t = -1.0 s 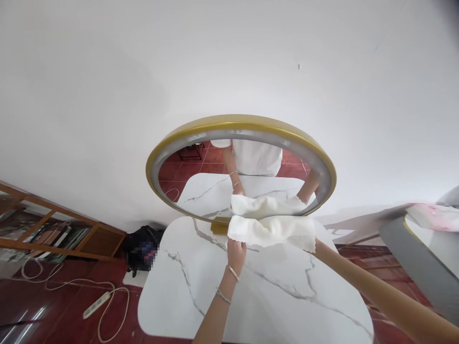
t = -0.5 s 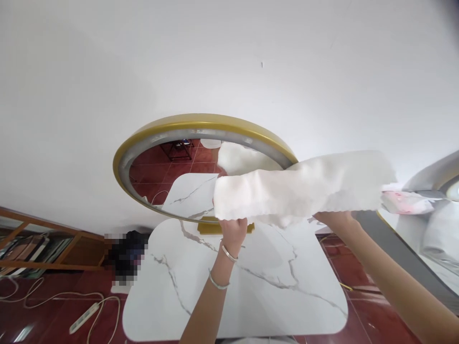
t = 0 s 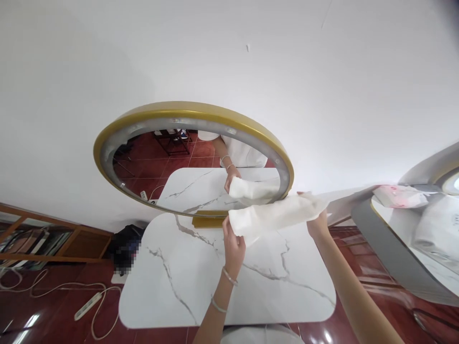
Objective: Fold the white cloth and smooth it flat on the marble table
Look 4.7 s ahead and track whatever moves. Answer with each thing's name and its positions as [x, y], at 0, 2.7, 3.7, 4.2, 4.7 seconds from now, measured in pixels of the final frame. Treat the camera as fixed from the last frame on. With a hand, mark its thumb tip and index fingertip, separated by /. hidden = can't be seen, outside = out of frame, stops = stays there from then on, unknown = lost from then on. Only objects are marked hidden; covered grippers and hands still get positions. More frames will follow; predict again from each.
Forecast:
white cloth with scalloped edges: [276, 216] [285, 264] [284, 265] [295, 275] [293, 282]
left hand: [239, 232]/[238, 216] [254, 230]/[262, 220] [247, 234]/[246, 239] [243, 241]/[240, 245] [246, 267]/[246, 268]
right hand: [300, 205]/[297, 197] [322, 226]/[317, 220] [298, 227]/[303, 226] [340, 242]/[339, 243] [335, 266]/[329, 261]

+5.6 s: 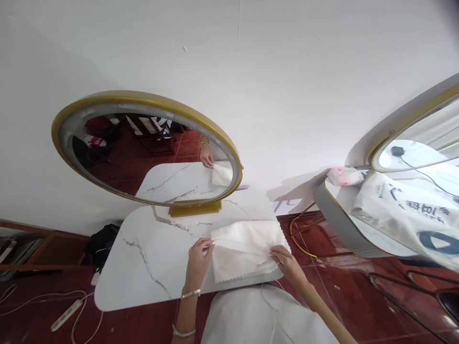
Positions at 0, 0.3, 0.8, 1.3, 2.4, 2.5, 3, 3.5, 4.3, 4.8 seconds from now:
white cloth with scalloped edges: [247, 249] [247, 254] [269, 223] [262, 256] [241, 235] [241, 232] [242, 227] [246, 236] [250, 245] [250, 250]
left hand: [213, 243]/[215, 245] [202, 236]/[206, 236] [197, 223]/[200, 220] [189, 251]/[181, 245] [232, 205]/[227, 199] [232, 202]/[228, 197] [241, 206]/[239, 196] [243, 217]/[240, 205] [256, 261]/[250, 241] [234, 229]/[230, 218]
right hand: [273, 256]/[268, 257] [288, 232]/[285, 231] [332, 203]/[332, 204] [354, 234]/[354, 227] [242, 210]/[241, 199] [242, 207]/[241, 196] [242, 202]/[242, 192] [251, 220]/[250, 208] [258, 248]/[257, 232] [257, 239]/[258, 224]

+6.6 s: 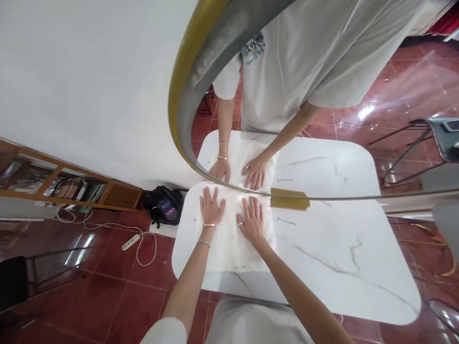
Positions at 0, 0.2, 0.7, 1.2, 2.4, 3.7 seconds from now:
white cloth with scalloped edges: [233, 229] [222, 223] [208, 264] [319, 272] [274, 261] outside
left hand: [223, 201]/[217, 188] [212, 193]/[205, 182] [190, 239]/[178, 230] [306, 247]/[304, 228] [261, 231]/[255, 216] unknown
right hand: [240, 215]/[244, 199] [227, 205]/[233, 191] [205, 250]/[203, 232] [322, 258]/[325, 242] [283, 242]/[282, 226] outside

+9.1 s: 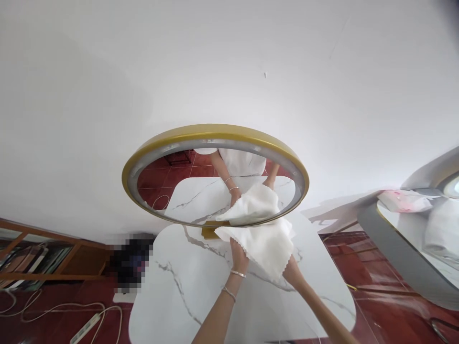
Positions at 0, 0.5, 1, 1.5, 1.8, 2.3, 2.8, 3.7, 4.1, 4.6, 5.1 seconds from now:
white cloth with scalloped edges: [263, 244] [264, 247] [273, 273] outside outside [294, 281] [291, 279] [290, 272] [280, 252] [306, 286] [297, 261]
left hand: [251, 244]/[248, 233] [243, 254]/[232, 242] [241, 276]/[247, 268] [236, 302]/[237, 292] [255, 315]/[252, 307] [256, 254]/[257, 249] [247, 233]/[249, 230] [266, 240]/[261, 227] [269, 217]/[263, 215] [290, 253]/[283, 236] [285, 233]/[280, 219]

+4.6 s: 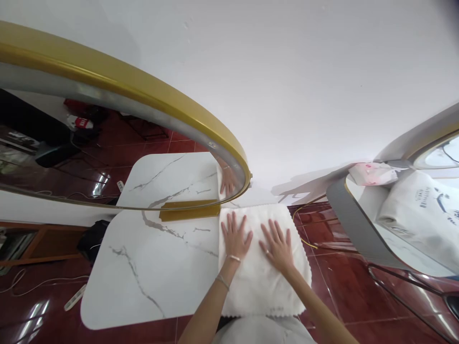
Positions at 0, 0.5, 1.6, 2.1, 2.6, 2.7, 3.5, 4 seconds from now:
white cloth with scalloped edges: [260, 261] [256, 238] [254, 264] [245, 264] [206, 261] [196, 263] [147, 247] [131, 285]
left hand: [250, 231]/[246, 216] [249, 212]/[245, 198] [220, 227]/[221, 226] [225, 228]/[216, 215] [190, 229]/[182, 218] [183, 229]/[175, 218] [140, 219]/[133, 210] [113, 289]/[109, 276]
right hand: [263, 240]/[262, 225] [263, 230]/[261, 215] [258, 260]/[258, 243] [247, 238]/[249, 222] [210, 235]/[209, 220] [203, 235]/[201, 220] [153, 223]/[158, 210] [134, 273]/[129, 259]

